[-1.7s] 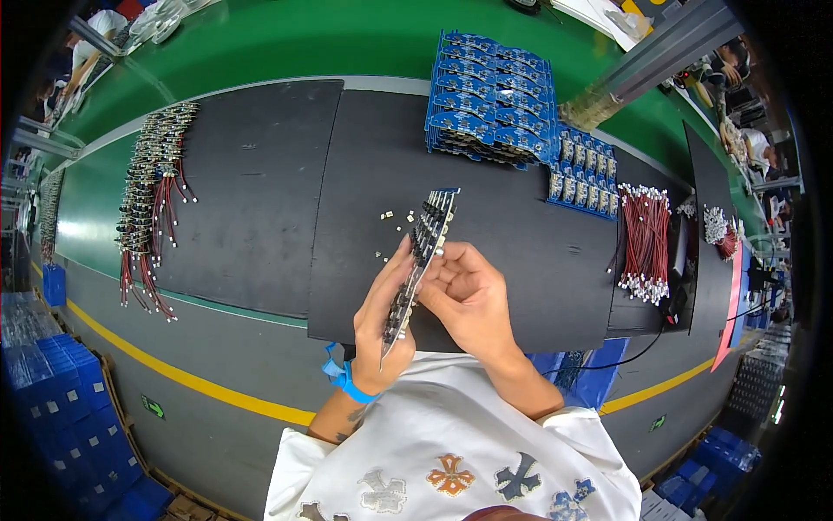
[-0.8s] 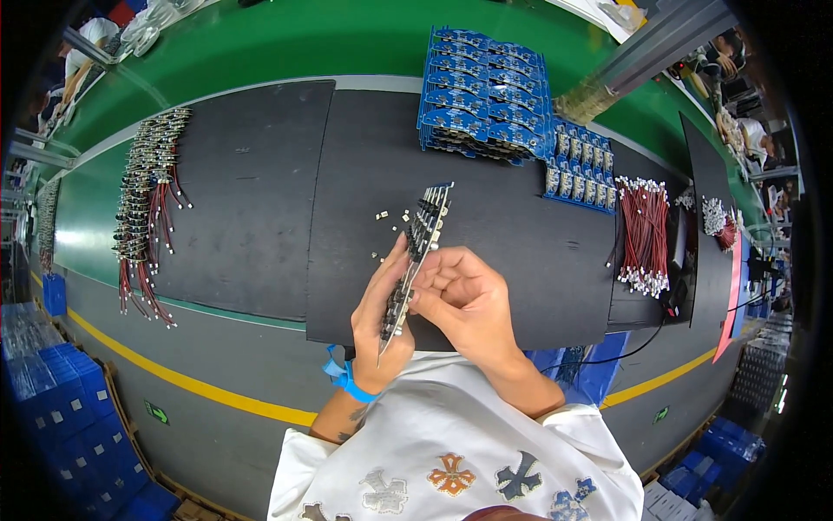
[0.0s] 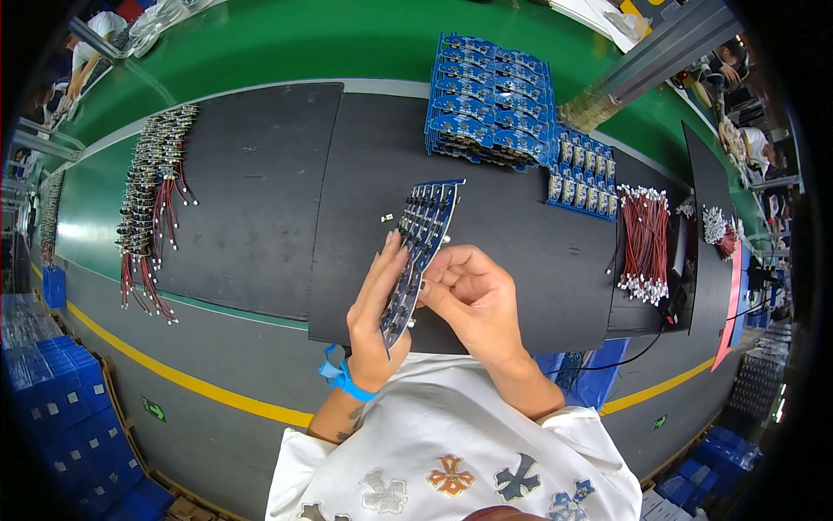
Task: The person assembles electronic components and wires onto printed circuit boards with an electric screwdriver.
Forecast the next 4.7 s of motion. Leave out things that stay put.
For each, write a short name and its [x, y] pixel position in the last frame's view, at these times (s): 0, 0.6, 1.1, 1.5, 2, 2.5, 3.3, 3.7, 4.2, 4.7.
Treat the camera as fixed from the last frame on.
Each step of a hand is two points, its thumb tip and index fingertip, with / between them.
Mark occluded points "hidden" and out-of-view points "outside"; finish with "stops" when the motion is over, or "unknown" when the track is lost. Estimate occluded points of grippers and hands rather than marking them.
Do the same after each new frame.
blue circuit board panel: [416, 263] [417, 260] [405, 253] [366, 266] [393, 314] [389, 315] [397, 311] [401, 309] [398, 311] [401, 304]
left hand: [409, 290]/[401, 251] [399, 286]/[400, 247] [399, 288]/[389, 249] [379, 312]/[352, 273] [392, 327]/[373, 303] [389, 321]/[378, 310] [395, 318]/[387, 310] [398, 311]/[389, 307] [393, 313]/[385, 311] [393, 308]/[387, 304]
right hand: [423, 289]/[425, 264] [427, 297]/[429, 266] [432, 285]/[435, 263] [446, 259]/[453, 245] [439, 265]/[445, 253] [435, 263]/[440, 250] [434, 262]/[441, 239] stops

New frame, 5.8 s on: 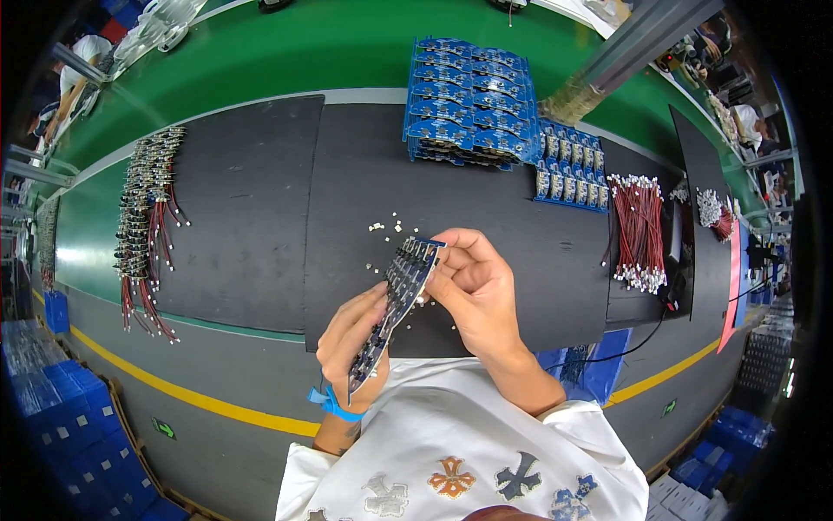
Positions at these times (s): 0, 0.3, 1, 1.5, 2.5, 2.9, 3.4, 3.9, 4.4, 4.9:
blue circuit board panel: [393, 310] [393, 310] [395, 302] [397, 301] [367, 295] [379, 296] [367, 289] [357, 291] [358, 299] [402, 317]
left hand: [381, 316]/[380, 305] [381, 315]/[379, 303] [386, 318]/[382, 294] [375, 316]/[380, 293] [357, 304]/[352, 296] [365, 314]/[365, 291] [359, 311]/[355, 298] [347, 311]/[339, 282] [353, 322]/[362, 301] [377, 336]/[391, 316]
right hand: [425, 272]/[432, 239] [426, 270]/[432, 241] [437, 268]/[443, 241] [443, 268]/[446, 240] [427, 272]/[430, 250] [431, 267]/[429, 244] [426, 270]/[423, 251] [445, 278]/[445, 274] [473, 288]/[478, 269] [467, 309]/[457, 289]

